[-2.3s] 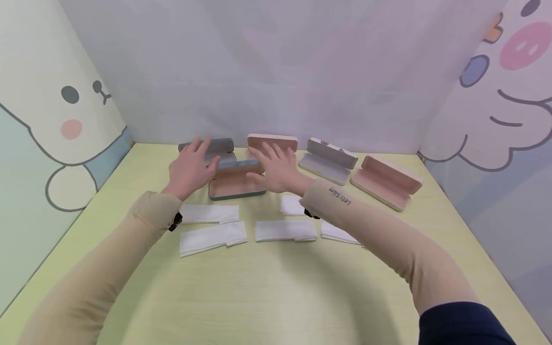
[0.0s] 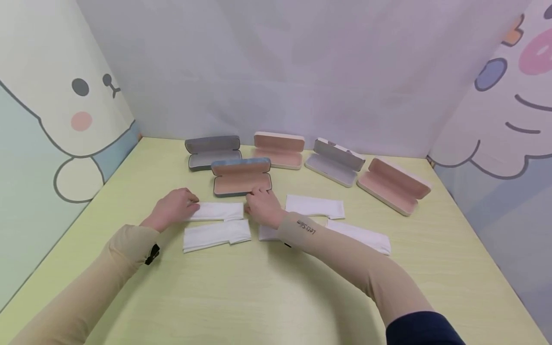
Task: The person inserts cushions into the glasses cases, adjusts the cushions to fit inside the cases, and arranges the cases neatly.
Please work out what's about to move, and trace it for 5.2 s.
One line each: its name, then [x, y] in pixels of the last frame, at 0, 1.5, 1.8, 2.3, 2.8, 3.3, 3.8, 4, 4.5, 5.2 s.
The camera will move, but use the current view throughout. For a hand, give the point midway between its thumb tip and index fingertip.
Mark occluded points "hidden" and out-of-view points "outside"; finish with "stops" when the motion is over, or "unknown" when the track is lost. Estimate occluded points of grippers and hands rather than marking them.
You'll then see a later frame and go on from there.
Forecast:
white folded cloth cushion: [216, 212] [215, 212] [216, 210] [225, 193] [237, 179] [239, 177] [241, 181] stops
left hand: [195, 206] [193, 210] [194, 208] [203, 190] [213, 176] [217, 174] [220, 179] stops
right hand: [247, 207] [241, 214] [244, 209] [255, 191] [264, 178] [266, 174] [265, 178] stops

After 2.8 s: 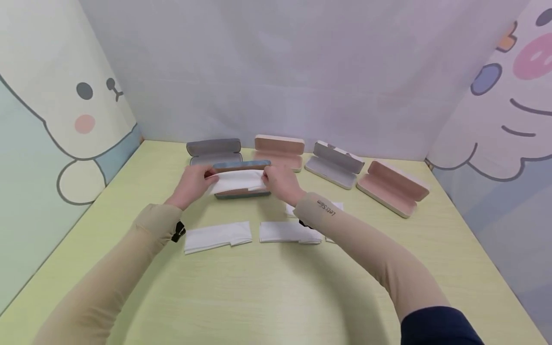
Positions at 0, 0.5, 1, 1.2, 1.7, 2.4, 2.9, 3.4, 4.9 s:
right hand: [265, 180] [266, 176] [265, 180] [265, 180] [266, 182] [267, 182] [272, 181] [274, 179] [264, 167]

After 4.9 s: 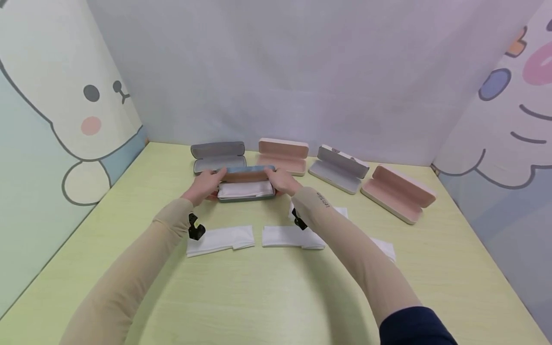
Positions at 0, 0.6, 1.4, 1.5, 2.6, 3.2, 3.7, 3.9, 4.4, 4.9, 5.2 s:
blue glasses case: [247, 183] [246, 186] [246, 187] [246, 187] [245, 189] [230, 197] [217, 200] [212, 201] [211, 202] [200, 206] [200, 206]
left hand: [218, 170] [220, 176] [218, 181] [218, 181] [218, 191] [201, 200] [186, 206] [181, 207] [178, 207] [188, 167] [219, 156]
right hand: [267, 170] [266, 174] [270, 186] [270, 187] [268, 196] [254, 204] [242, 206] [237, 207] [235, 209] [246, 178] [263, 155]

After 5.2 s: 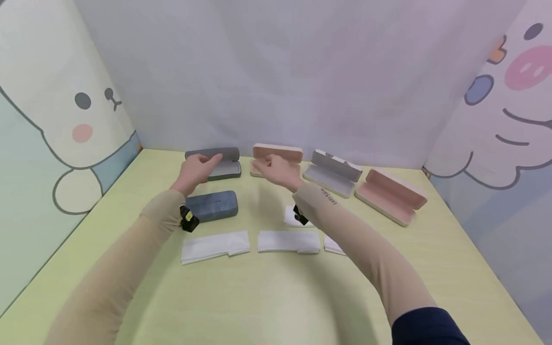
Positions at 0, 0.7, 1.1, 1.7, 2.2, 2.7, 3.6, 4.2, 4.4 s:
pink glasses case: [278, 158] [278, 158] [278, 158] [276, 163] [277, 164] [276, 164] [277, 172] [278, 177] [279, 177]
left hand: [214, 161] [243, 146] [252, 144] [255, 150] [257, 153] [256, 150] [253, 156] [254, 161] [254, 161]
right hand: [258, 160] [300, 149] [301, 151] [299, 153] [300, 156] [302, 154] [301, 162] [301, 166] [302, 167]

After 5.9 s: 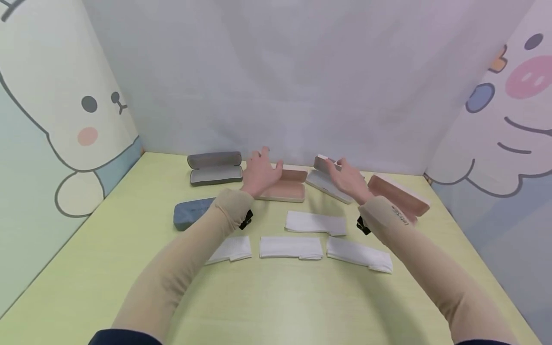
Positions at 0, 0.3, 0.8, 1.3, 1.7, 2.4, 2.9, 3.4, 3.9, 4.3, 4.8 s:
white folded cloth cushion: [316, 223] [316, 223] [316, 223] [316, 223] [316, 223] [314, 222] [314, 222] [309, 212] [298, 191] [285, 183] [279, 183]
left hand: [275, 154] [290, 169] [300, 201] [298, 213] [294, 217] [291, 218] [289, 212] [285, 207] [271, 187] [259, 178] [255, 178]
right hand: [335, 161] [344, 168] [350, 185] [349, 201] [344, 217] [343, 227] [343, 230] [342, 215] [327, 194] [314, 184] [305, 184]

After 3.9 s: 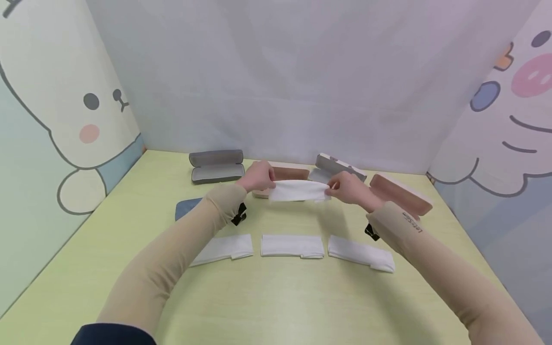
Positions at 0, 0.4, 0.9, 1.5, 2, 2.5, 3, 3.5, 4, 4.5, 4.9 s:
white folded cloth cushion: [299, 191] [286, 182] [281, 181] [280, 186] stops
left hand: [272, 186] [260, 176] [257, 177] [257, 181] [255, 179] [255, 179] [255, 177] [253, 179] [256, 178] [254, 168] [255, 165]
right hand: [328, 193] [315, 183] [307, 183] [303, 188] [303, 189] [304, 192] [305, 192] [305, 188] [308, 186] [306, 177] [304, 170]

